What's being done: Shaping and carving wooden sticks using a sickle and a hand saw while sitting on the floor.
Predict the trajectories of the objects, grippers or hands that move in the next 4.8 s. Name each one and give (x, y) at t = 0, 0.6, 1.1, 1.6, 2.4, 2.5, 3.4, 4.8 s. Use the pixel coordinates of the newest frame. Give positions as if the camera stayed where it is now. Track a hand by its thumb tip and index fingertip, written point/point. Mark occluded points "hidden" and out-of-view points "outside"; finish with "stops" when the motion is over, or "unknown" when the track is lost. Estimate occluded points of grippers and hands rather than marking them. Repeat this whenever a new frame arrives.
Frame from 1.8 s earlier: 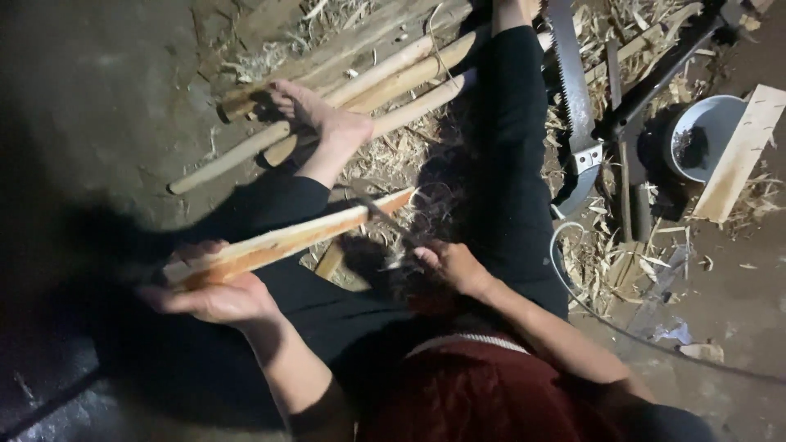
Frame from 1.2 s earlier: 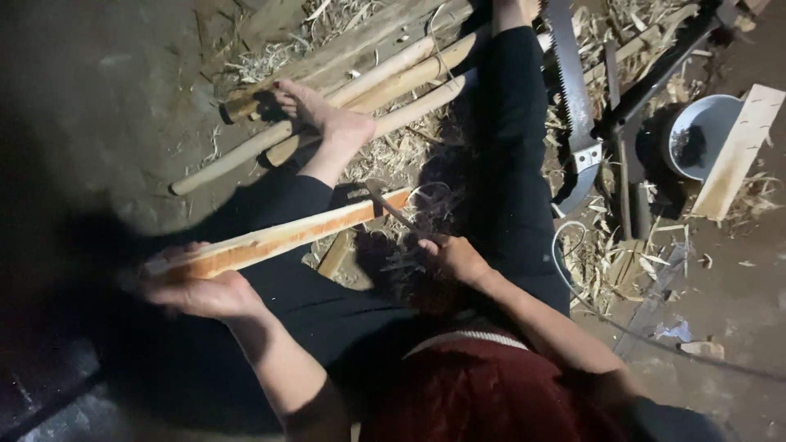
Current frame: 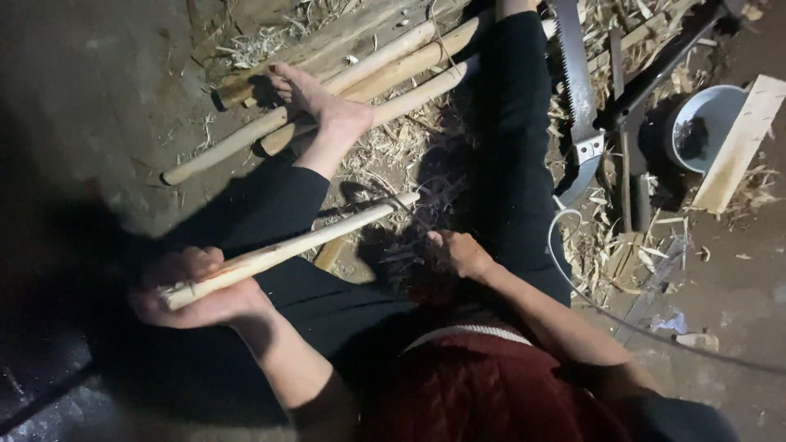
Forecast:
flat carved wooden stick with orange patches: (289, 249) (322, 278) (384, 286) (393, 268) (395, 259) (394, 258) (386, 254) (182, 130)
long-handled sickle: (436, 237) (453, 244) (462, 239) (609, 367) (678, 366) (677, 359) (687, 352) (687, 352)
rusty flat-bladed knife: (639, 172) (639, 172) (639, 172) (639, 172) (639, 172) (639, 172) (639, 172) (686, 231)
left hand: (136, 305)/(183, 282) (331, 248)/(361, 240) (387, 268)/(407, 276) (395, 270)/(401, 272) (397, 270)/(401, 261) (396, 269)/(400, 258) (389, 281)/(388, 258) (220, 274)/(246, 242)
right hand: (432, 237)/(440, 251) (439, 216)/(433, 234) (472, 236)/(462, 241) (627, 370)/(628, 369) (670, 348)/(679, 343) (656, 330)/(669, 329) (648, 207)/(664, 201) (659, 281)/(680, 285)

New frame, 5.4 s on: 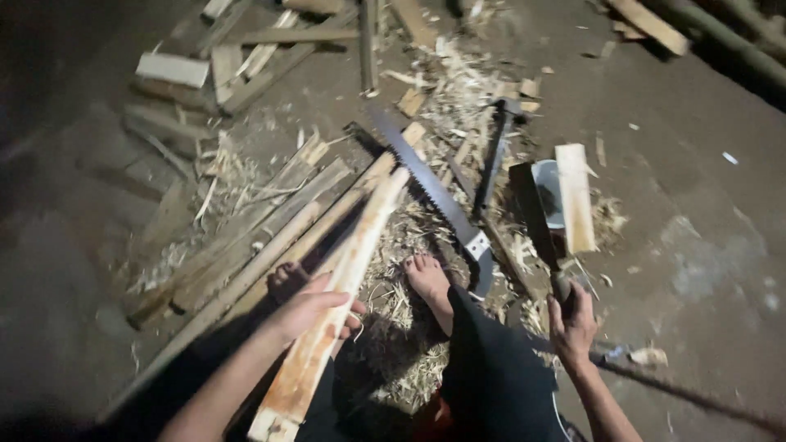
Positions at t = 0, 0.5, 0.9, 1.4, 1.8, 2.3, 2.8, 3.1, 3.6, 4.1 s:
flat carved wooden stick with orange patches: (338, 295) (371, 216) (372, 242) (383, 225) (383, 221) (381, 218) (382, 217) (382, 217) (383, 223) (383, 229)
rusty flat-bladed knife: (540, 233) (440, 183) (439, 175) (426, 217) (410, 231) (407, 210) (395, 223) (394, 213) (400, 207) (416, 207)
left hand: (348, 293)/(351, 278) (362, 234)/(373, 224) (370, 244)/(379, 232) (370, 247)/(379, 241) (366, 247)/(378, 245) (369, 248)/(377, 244) (376, 250)/(380, 238) (375, 251)/(378, 239) (378, 254)/(379, 244) (374, 261)/(383, 248)
right hand: (548, 297)/(568, 278) (486, 231)/(482, 202) (460, 210)/(471, 200) (460, 234)/(469, 227) (448, 248)/(448, 231) (442, 228)/(459, 225) (430, 239)/(435, 222) (429, 230)/(427, 206) (438, 225)/(447, 216) (446, 223)/(458, 219)

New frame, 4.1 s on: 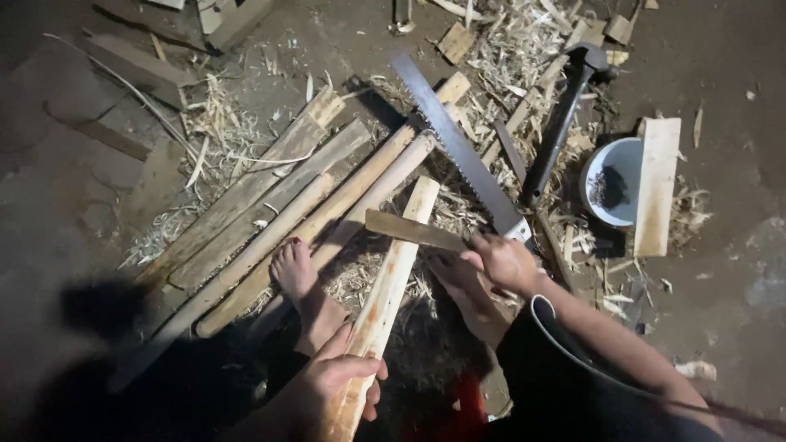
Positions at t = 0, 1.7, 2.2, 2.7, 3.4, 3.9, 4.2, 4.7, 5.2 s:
flat carved wooden stick with orange patches: (383, 304) (378, 298) (374, 299) (371, 298) (366, 293) (366, 292) (366, 292) (361, 302) (309, 304)
rusty flat-bladed knife: (427, 236) (425, 219) (403, 264) (426, 235) (409, 261) (413, 249) (414, 253) (452, 212) (442, 213)
left hand: (368, 365)/(381, 328) (358, 363)/(373, 333) (356, 364)/(369, 337) (347, 364)/(364, 347) (343, 360)/(359, 338) (342, 357)/(358, 334) (338, 358)/(356, 337) (335, 362)/(352, 344) (196, 347)/(277, 299)
right hand: (464, 258)/(480, 248) (467, 240)/(478, 225) (451, 280)/(451, 252) (461, 265)/(467, 249) (451, 271)/(464, 263) (460, 263)/(469, 246) (460, 274)/(462, 244) (477, 245)/(493, 248) (473, 247)/(488, 249)

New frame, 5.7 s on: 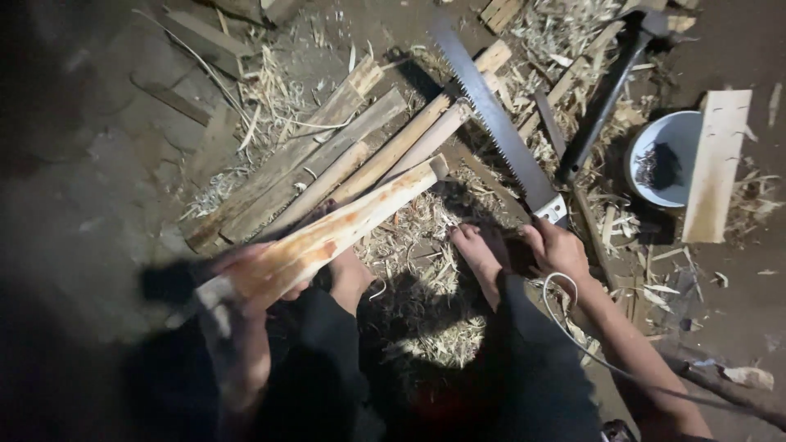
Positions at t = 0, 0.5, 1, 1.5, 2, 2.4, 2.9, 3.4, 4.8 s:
flat carved wooden stick with orange patches: (325, 236) (273, 324) (363, 351) (390, 342) (391, 348) (383, 360) (396, 344) (390, 329) (418, 366)
rusty flat-bladed knife: (497, 190) (621, 279) (630, 305) (591, 260) (466, 276) (432, 257) (407, 261) (422, 256) (465, 247)
left hand: (247, 297)/(254, 254) (234, 388)/(210, 337) (274, 359)/(280, 311) (342, 349)/(329, 315) (315, 342)/(327, 314) (294, 361)/(295, 322) (312, 344)/(305, 304) (299, 322)/(297, 288) (337, 374)/(336, 327)
right hand: (529, 231)/(539, 235) (619, 335)/(600, 334) (646, 353)/(627, 355) (606, 314)/(589, 321) (494, 313)/(491, 310) (459, 313)/(457, 303) (451, 314)/(454, 301) (458, 306)/(462, 298) (471, 290)/(481, 282)

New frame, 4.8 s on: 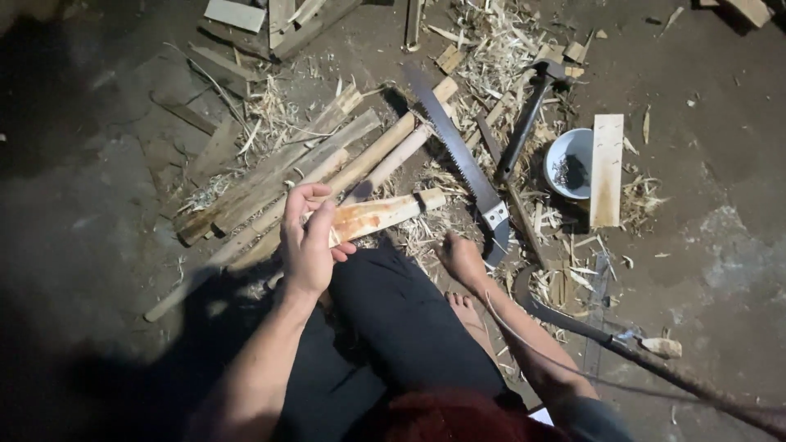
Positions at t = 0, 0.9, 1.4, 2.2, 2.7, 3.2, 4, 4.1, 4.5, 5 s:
rusty flat-bladed knife: (427, 216) (422, 215) (394, 213) (400, 212) (384, 210) (404, 207) (400, 207) (409, 210) (429, 210) (403, 210)
left hand: (326, 203)/(326, 190) (310, 197)/(311, 186) (301, 200)/(301, 189) (301, 194)/(299, 186) (306, 197)/(302, 182) stops
right hand: (433, 251)/(442, 247) (432, 252)/(440, 248) (423, 268)/(427, 253) (426, 254)/(432, 247) (419, 261)/(425, 251) (429, 255)/(436, 249) (432, 253)/(438, 246) (434, 255)/(441, 249) (442, 252)/(446, 249) (433, 260)/(437, 251)

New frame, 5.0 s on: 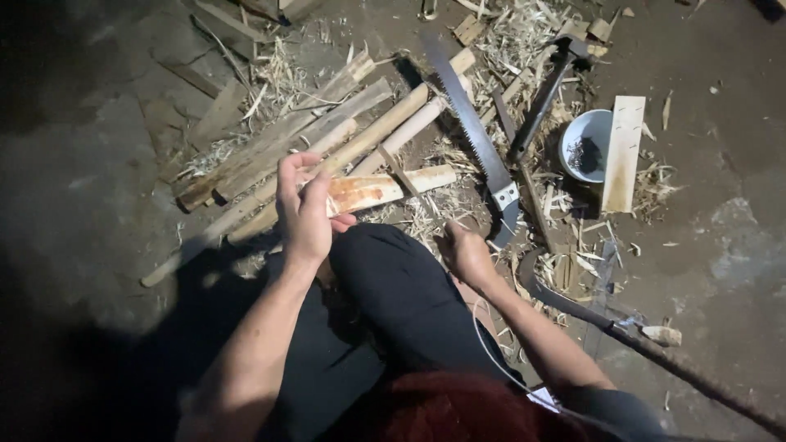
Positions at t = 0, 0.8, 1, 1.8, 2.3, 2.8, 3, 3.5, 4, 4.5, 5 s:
rusty flat-bladed knife: (415, 193) (434, 197) (416, 194) (429, 196) (419, 195) (426, 194) (439, 194) (422, 195) (442, 194) (425, 195) (435, 196)

